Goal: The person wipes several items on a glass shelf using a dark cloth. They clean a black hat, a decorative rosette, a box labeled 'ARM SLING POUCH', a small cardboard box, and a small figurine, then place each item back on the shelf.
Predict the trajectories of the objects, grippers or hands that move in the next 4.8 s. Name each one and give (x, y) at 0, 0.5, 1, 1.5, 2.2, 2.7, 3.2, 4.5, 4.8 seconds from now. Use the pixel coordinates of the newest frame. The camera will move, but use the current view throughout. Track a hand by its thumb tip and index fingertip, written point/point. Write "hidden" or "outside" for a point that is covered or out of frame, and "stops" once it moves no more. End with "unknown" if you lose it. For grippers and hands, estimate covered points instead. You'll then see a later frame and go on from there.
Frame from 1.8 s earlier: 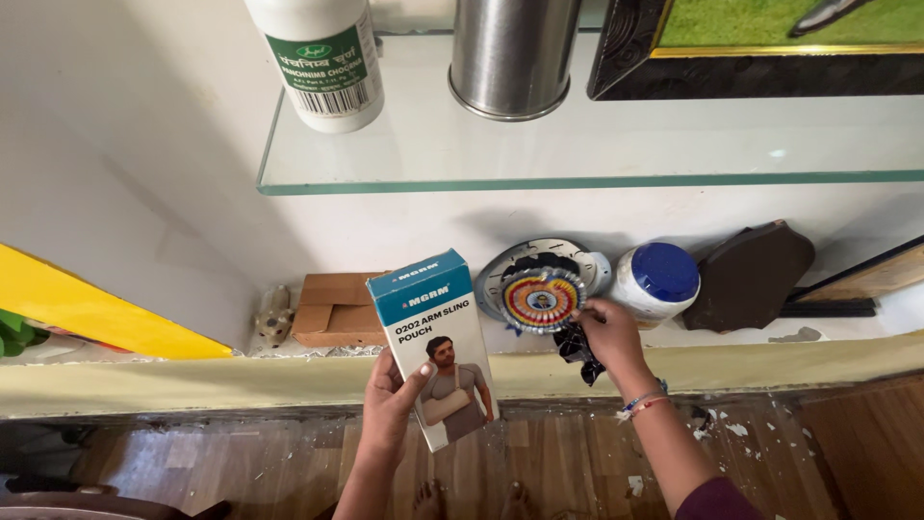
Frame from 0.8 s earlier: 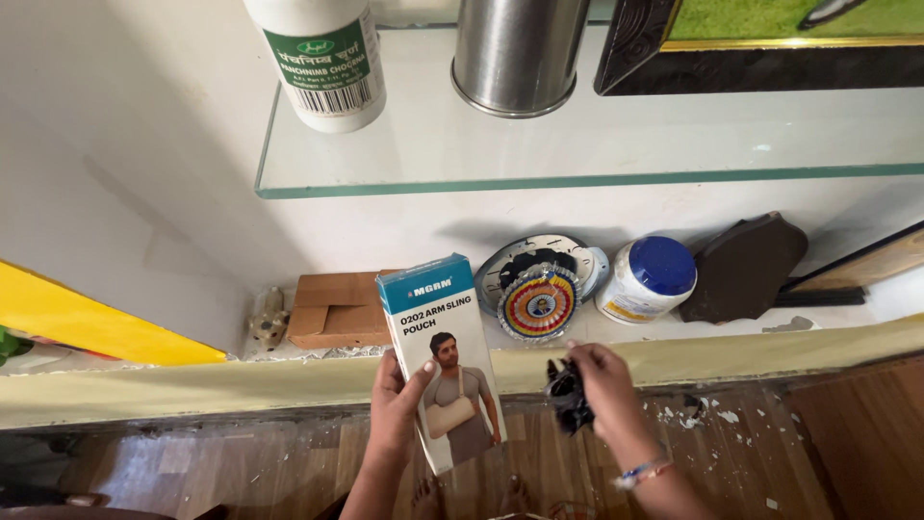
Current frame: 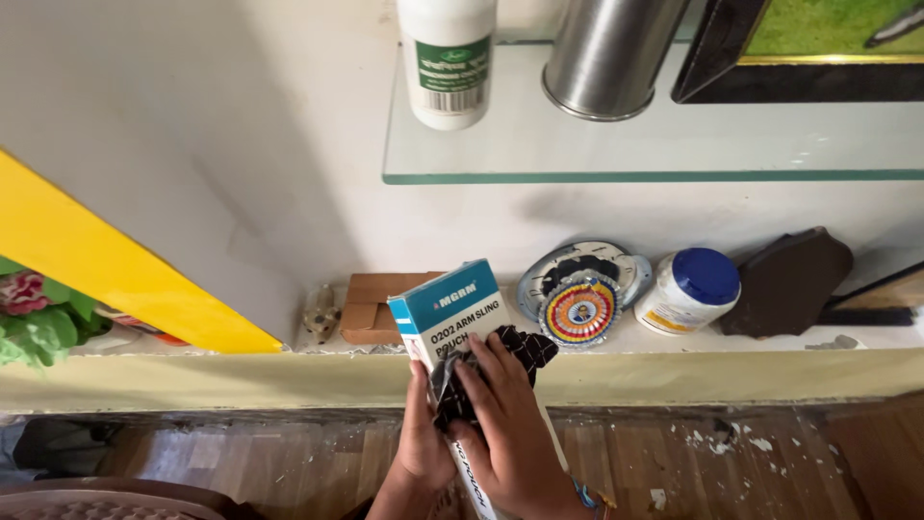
white and teal arm sling box: (472, 373) (464, 407) (437, 406) (410, 383) (401, 359) (399, 359) (440, 384) (439, 408) (421, 372)
dark checked cloth: (488, 370) (450, 330) (434, 312) (423, 414) (387, 399) (434, 424) (439, 313) (426, 311) (424, 362)
left hand: (411, 368)/(463, 350) (406, 381)/(467, 366) (394, 368)/(463, 364) (348, 351)/(422, 338) (333, 328)/(400, 319) (331, 322)/(402, 302) (388, 343)/(443, 333) (398, 346)/(472, 351) (364, 329)/(434, 316)
right hand: (456, 430)/(461, 367) (432, 368)/(420, 310) (425, 349)/(414, 289) (425, 444)/(416, 385) (368, 444)/(338, 405) (443, 438)/(443, 442) (390, 341)/(382, 311) (406, 293)/(423, 257) (395, 432)/(388, 378)

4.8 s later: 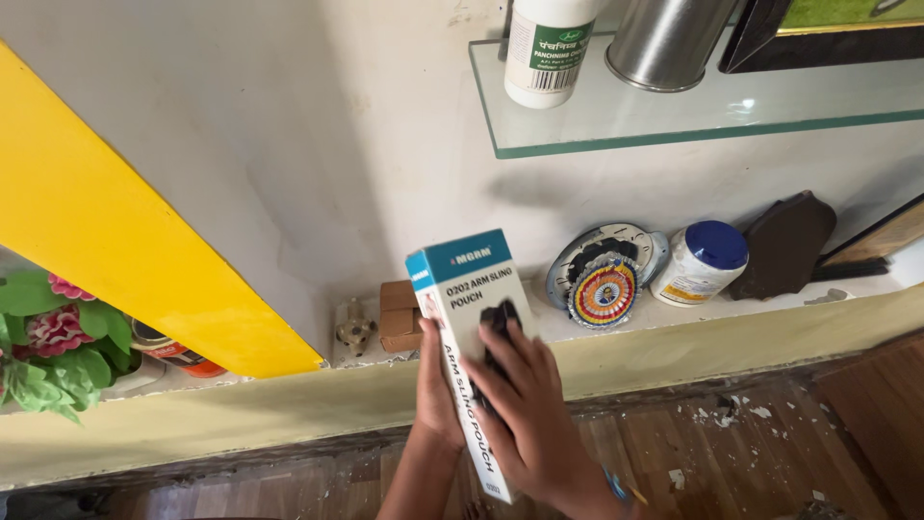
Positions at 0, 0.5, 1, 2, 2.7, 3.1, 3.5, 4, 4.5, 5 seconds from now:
white and teal arm sling box: (479, 358) (522, 384) (515, 372) (473, 345) (458, 345) (504, 380) (519, 390) (491, 373) (452, 343) (476, 360)
dark checked cloth: (498, 339) (545, 279) (491, 297) (528, 414) (533, 413) (536, 381) (544, 281) (525, 306) (529, 393) (508, 408)
left hand: (420, 323)/(482, 305) (465, 318)/(530, 328) (459, 330)/(498, 310) (405, 312)/(482, 294) (426, 331)/(457, 335) (480, 355)/(499, 355) (493, 363)/(508, 374) (462, 350)/(486, 359) (419, 325)/(452, 331) (444, 338)/(465, 350)
right hand: (479, 409)/(467, 358) (528, 300)/(523, 255) (459, 365)/(438, 334) (488, 440)/(526, 347) (520, 417)/(515, 365) (519, 392)/(523, 330) (528, 287)/(526, 238) (503, 359)/(490, 308) (502, 480)/(485, 435) (509, 434)/(490, 384)

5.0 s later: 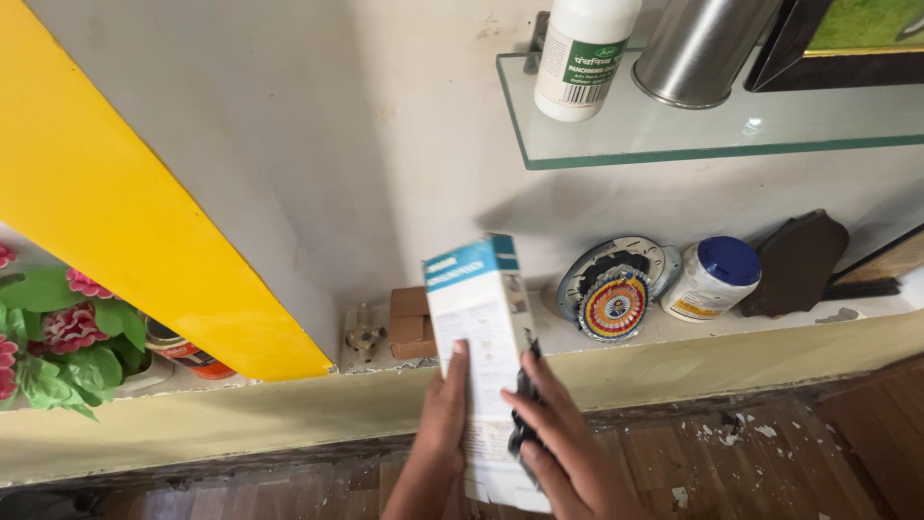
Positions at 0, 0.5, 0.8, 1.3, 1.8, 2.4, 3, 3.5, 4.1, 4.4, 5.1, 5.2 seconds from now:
white and teal arm sling box: (488, 370) (531, 403) (516, 388) (499, 360) (501, 378) (501, 365) (494, 368) (497, 369) (551, 371) (565, 351) (606, 370) (604, 368)
dark checked cloth: (524, 419) (548, 291) (552, 308) (573, 427) (556, 395) (534, 375) (523, 408) (523, 408) (603, 352) (623, 379) (646, 313) (634, 295)
left hand: (458, 347)/(477, 359) (502, 367)/(515, 379) (486, 360)/(498, 365) (459, 349)/(491, 344) (444, 357)/(515, 344) (440, 365)/(481, 352) (439, 353)/(506, 346) (445, 357)/(509, 339) (496, 352)/(559, 338) (507, 346)/(558, 333) (542, 352)/(594, 340) (543, 350)/(593, 343)
right hand: (525, 445)/(506, 394) (537, 298)/(532, 249) (535, 334)/(536, 283) (549, 434)/(554, 373) (548, 393)/(560, 337) (458, 430)/(442, 380) (509, 403)/(508, 393) (498, 431)/(519, 358) (595, 361)/(597, 314) (575, 425)/(563, 373) (632, 327)/(645, 264) (622, 311)/(640, 247)

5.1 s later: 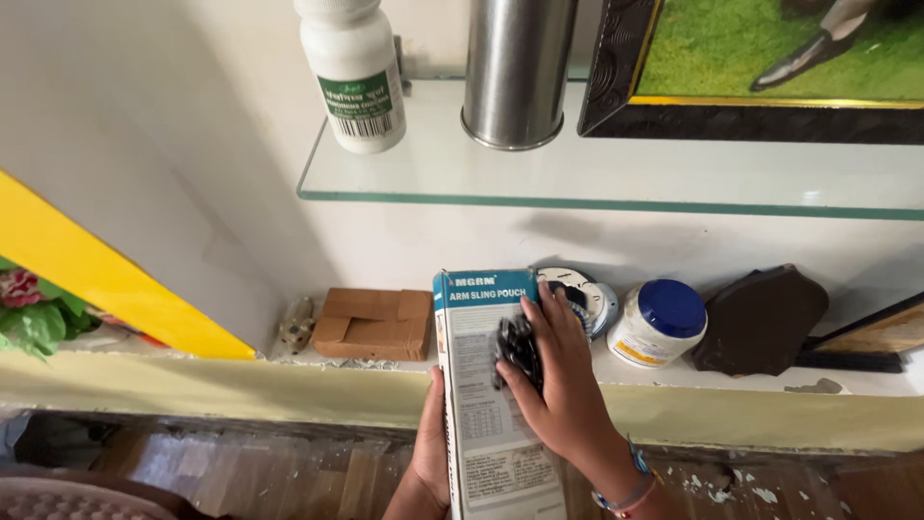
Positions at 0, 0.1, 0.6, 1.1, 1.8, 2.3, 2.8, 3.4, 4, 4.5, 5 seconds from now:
white and teal arm sling box: (498, 400) (501, 397) (445, 403) (420, 389) (425, 418) (421, 420) (411, 437) (393, 386) (360, 383) (355, 363) (355, 370)
dark checked cloth: (517, 350) (507, 329) (403, 299) (459, 294) (498, 337) (489, 342) (458, 369) (426, 365) (468, 449) (407, 453) (451, 402)
left hand: (430, 371)/(499, 367) (435, 369)/(502, 369) (402, 381)/(453, 392) (387, 411)/(430, 371) (393, 455)/(436, 395) (391, 456)/(437, 395) (404, 456)/(438, 391) (361, 371)/(421, 376) (271, 354)/(340, 333) (264, 364)/(332, 313) (269, 370)/(334, 323)
right hand: (501, 362)/(526, 298) (492, 344)/(522, 280) (404, 307)/(417, 257) (458, 294)/(443, 265) (491, 330)/(471, 308) (479, 343)/(459, 313) (455, 361)/(433, 329) (420, 442)/(393, 390) (461, 439)/(483, 414) (387, 469)/(387, 438) (441, 405)/(444, 373)

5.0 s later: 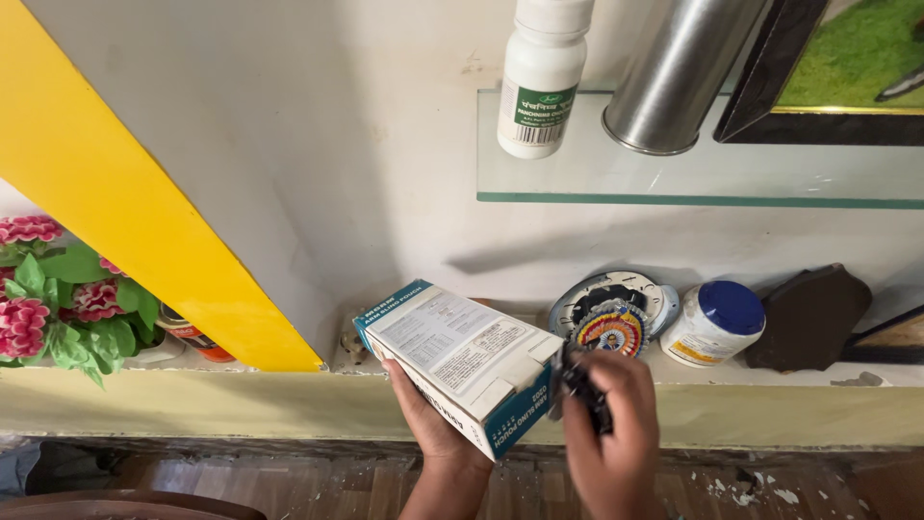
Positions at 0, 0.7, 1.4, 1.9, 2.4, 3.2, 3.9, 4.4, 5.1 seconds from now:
white and teal arm sling box: (459, 365) (457, 361) (446, 358) (439, 356) (405, 348) (382, 395) (393, 382) (457, 383) (601, 396)
dark checked cloth: (582, 387) (542, 410) (566, 417) (560, 416) (522, 453) (517, 344) (523, 344) (587, 506) (618, 485)
left hand: (383, 366)/(429, 321) (377, 357)/(433, 309) (367, 364)/(415, 313) (366, 361)/(408, 311) (375, 362)/(403, 333) (379, 417)/(368, 388) (392, 406)/(381, 382) (456, 412)/(443, 368) (513, 368)/(502, 348)
right hand: (567, 391)/(576, 359) (524, 447)/(525, 413) (553, 415)/(565, 389) (550, 421)/(561, 391) (538, 432)/(543, 407) (499, 374)/(505, 341) (503, 373)/(498, 350) (577, 454)/(575, 456) (596, 453)/(604, 417)

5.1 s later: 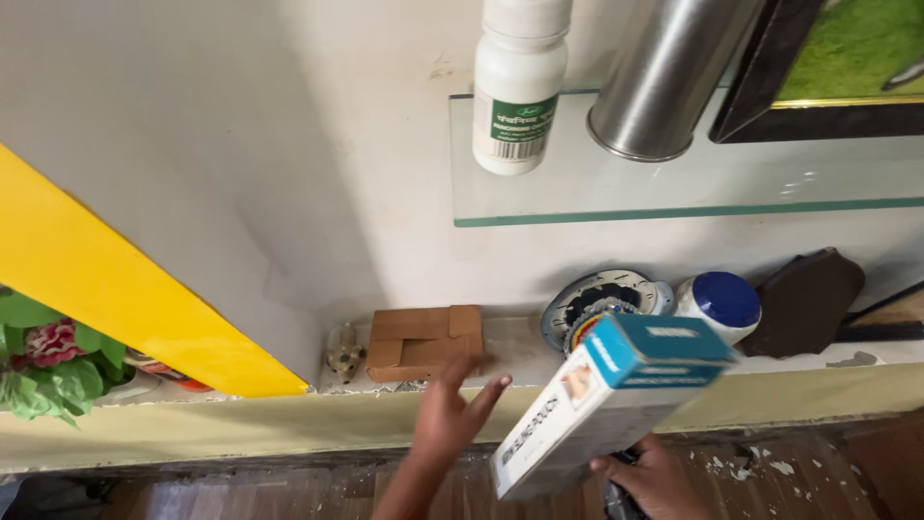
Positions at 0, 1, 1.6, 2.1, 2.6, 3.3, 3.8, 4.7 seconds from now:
white and teal arm sling box: (599, 402) (521, 319) (528, 312) stops
dark checked cloth: (621, 494) (551, 406) (552, 387) (552, 394) (557, 402) (550, 397) (550, 398) (512, 505)
small brown cardboard box: (424, 341) (424, 341) (424, 341) (424, 341) (417, 335) (413, 335) (408, 339) (365, 421)
left hand: (507, 383)/(495, 361) (496, 367)/(477, 317) (496, 347)/(477, 304) (496, 357)/(470, 304) (412, 372)/(415, 306) (412, 383)/(405, 329) (403, 388)/(396, 325) (393, 473)/(334, 425)
right hand: (597, 463)/(603, 422) (539, 368)/(546, 344) (541, 350)/(551, 332) (540, 358)/(554, 330) (544, 368)/(565, 340) (540, 359)/(551, 346) (540, 358)/(552, 349) (482, 440)/(478, 446)

